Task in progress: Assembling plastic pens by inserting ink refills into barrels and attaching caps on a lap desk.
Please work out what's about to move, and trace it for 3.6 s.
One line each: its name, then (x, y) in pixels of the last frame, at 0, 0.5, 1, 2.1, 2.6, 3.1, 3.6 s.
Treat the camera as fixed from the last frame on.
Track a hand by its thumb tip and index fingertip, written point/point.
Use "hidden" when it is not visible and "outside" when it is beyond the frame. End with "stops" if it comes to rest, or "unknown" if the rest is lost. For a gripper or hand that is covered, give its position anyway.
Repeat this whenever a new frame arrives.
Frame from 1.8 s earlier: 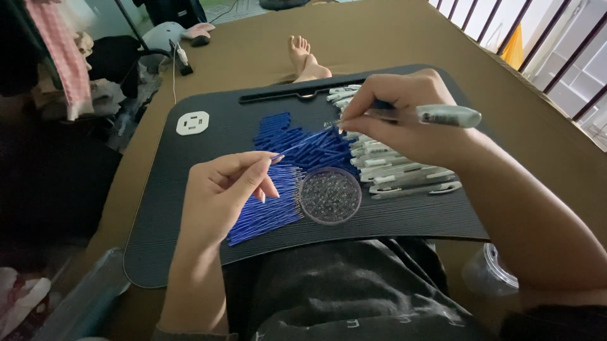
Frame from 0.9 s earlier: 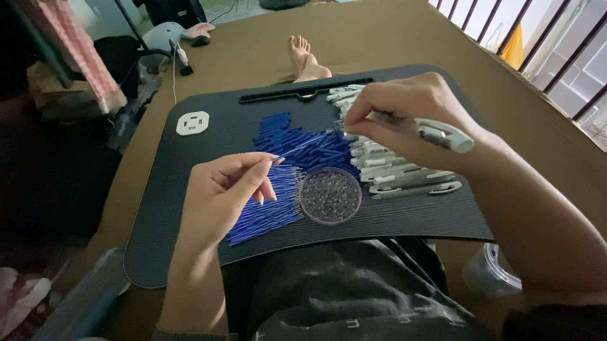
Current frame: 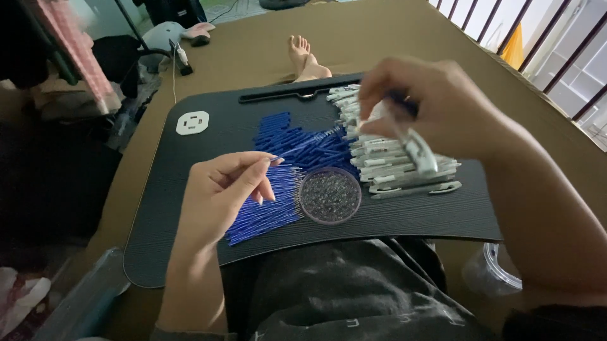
clear pen barrel with white clip: (410, 140) (372, 101) (354, 117) (303, 177) (295, 173) (309, 187) (290, 218)
blue pen plunger cap: hidden hidden hidden hidden hidden (328, 156) (320, 167)
left hand: (265, 167)/(279, 161) (256, 163)/(271, 158) (262, 166)/(276, 158) (294, 177)/(304, 160) (300, 183)/(305, 174) (319, 194)/(321, 186) (300, 190)/(325, 200)
right hand: (362, 126)/(364, 109) (402, 84)/(393, 66) (389, 92)/(402, 109) (312, 204)/(318, 200) (331, 145)/(312, 120) (335, 127)/(325, 127) (328, 147)/(312, 151)

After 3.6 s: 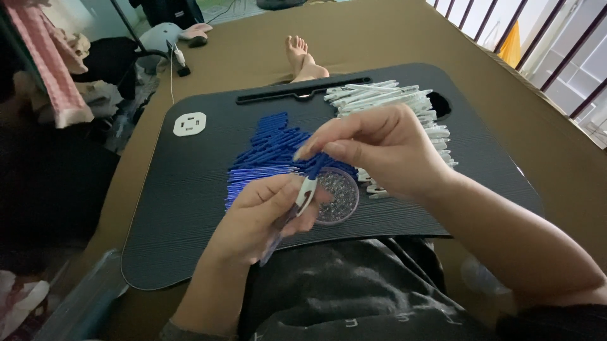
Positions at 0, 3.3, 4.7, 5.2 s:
clear pen barrel with white clip: (288, 217) hidden (518, 269) (518, 269)
right hand: (325, 146)/(309, 150) (452, 257)/(444, 228) unknown

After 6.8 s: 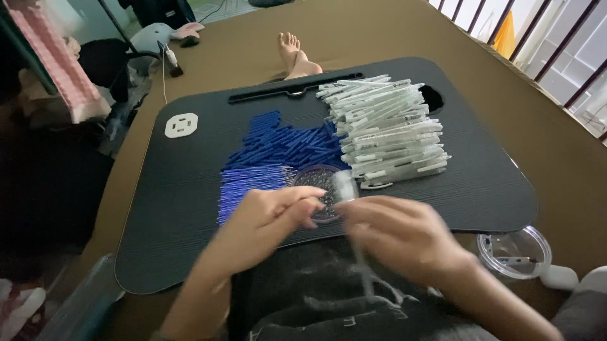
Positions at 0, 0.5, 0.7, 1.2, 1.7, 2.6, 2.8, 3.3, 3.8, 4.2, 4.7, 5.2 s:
clear pen barrel with white clip: (354, 227) (339, 201) (353, 194) (365, 183) (368, 178) (360, 186) (359, 188) (359, 188) (361, 188) (374, 178) stops
left hand: (313, 207)/(328, 205) (328, 202)/(330, 193) (326, 203)/(331, 184) (315, 198)/(316, 187) (310, 193)/(309, 186) (307, 179)/(306, 179) (306, 180)/(306, 179) (311, 183)/(309, 180) (309, 198)/(322, 181) (256, 208)/(260, 205) (264, 207)/(267, 200) (271, 233)/(272, 218)
right hand: (353, 233)/(349, 226) (350, 222)/(345, 195) (358, 202)/(349, 188) (369, 193)/(362, 178) (372, 188)/(366, 177) (365, 191)/(358, 180) (364, 192)/(357, 182) (363, 194)/(354, 183) (363, 195)/(356, 184) (370, 188)/(366, 182) stops

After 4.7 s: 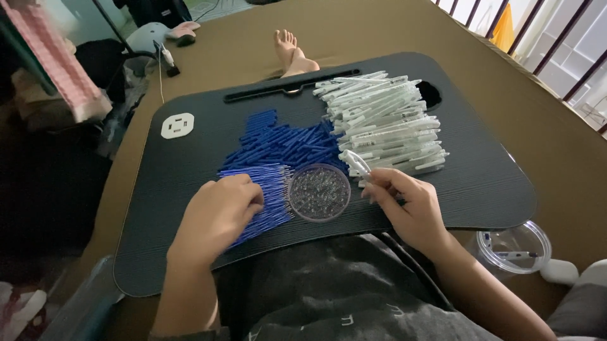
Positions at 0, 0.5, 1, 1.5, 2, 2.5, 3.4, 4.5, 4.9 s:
clear pen barrel with white clip: (370, 176) (369, 177) (369, 177) (369, 177) (350, 198) (348, 201) (366, 180) stops
thin blue ink refill: hidden hidden hidden hidden (282, 206) (301, 203) hidden hidden hidden
round clear dish of springs: (319, 192) (319, 192) (319, 192) (319, 192) (319, 192) (319, 192) (319, 192) (324, 203) (325, 203)
left hand: (263, 206)/(265, 199) (270, 232)/(270, 217) (262, 215)/(264, 198) (266, 207)/(265, 190) (275, 212)/(276, 193) (297, 216)/(303, 201) (294, 174)/(307, 156) (306, 179)/(319, 174) (322, 185)/(312, 174)
right hand: (370, 186)/(364, 177) (370, 189)/(363, 177) (370, 188)/(363, 179) (370, 188)/(363, 178) (356, 199)/(349, 191) (355, 204)/(347, 196) (374, 187)/(364, 176) stops

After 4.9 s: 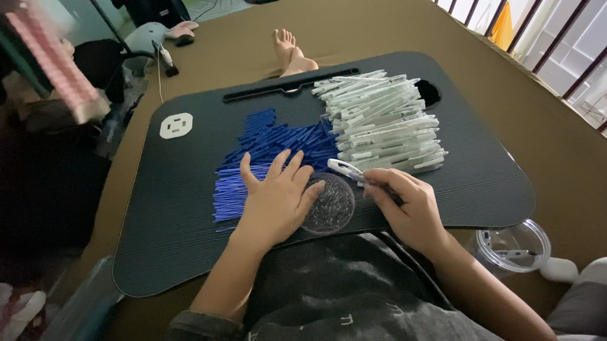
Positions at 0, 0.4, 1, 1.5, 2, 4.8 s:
left hand: (321, 185)/(311, 173) (317, 183)/(308, 173) (314, 182)/(307, 173) (309, 173)/(306, 167) (291, 167)/(297, 152) (295, 197)/(302, 184)
right hand: (371, 186)/(362, 175) (371, 186)/(362, 175) (372, 186)/(362, 177) (371, 186)/(362, 176) (369, 187)/(357, 178) (509, 202)/(510, 178)

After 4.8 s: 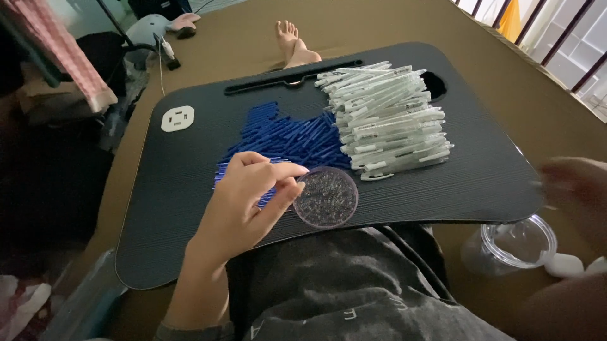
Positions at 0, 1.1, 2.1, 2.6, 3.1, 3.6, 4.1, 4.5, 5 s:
clear pen barrel with white clip: hidden (420, 193) (377, 196) (374, 203) (405, 182) (402, 182) (384, 198) (365, 211) (360, 208)
thin blue ink refill: hidden hidden hidden hidden hidden (276, 216) (283, 203) (311, 211) (307, 209)
left hand: (297, 190)/(304, 176) (317, 195)/(320, 188) (326, 205)/(328, 198) (334, 211)/(334, 188) (272, 218)/(279, 199) (275, 229)/(276, 206) (281, 215)/(287, 204) (305, 219)/(300, 221) (300, 220)/(300, 204)
right hand: (515, 197)/(517, 172) (414, 199)/(412, 194) (371, 198)/(364, 187) (374, 208)/(362, 186) (400, 192)/(394, 167) (400, 195)/(394, 170) (381, 207)/(374, 186) (360, 220)/(351, 201) (356, 217)/(348, 200)

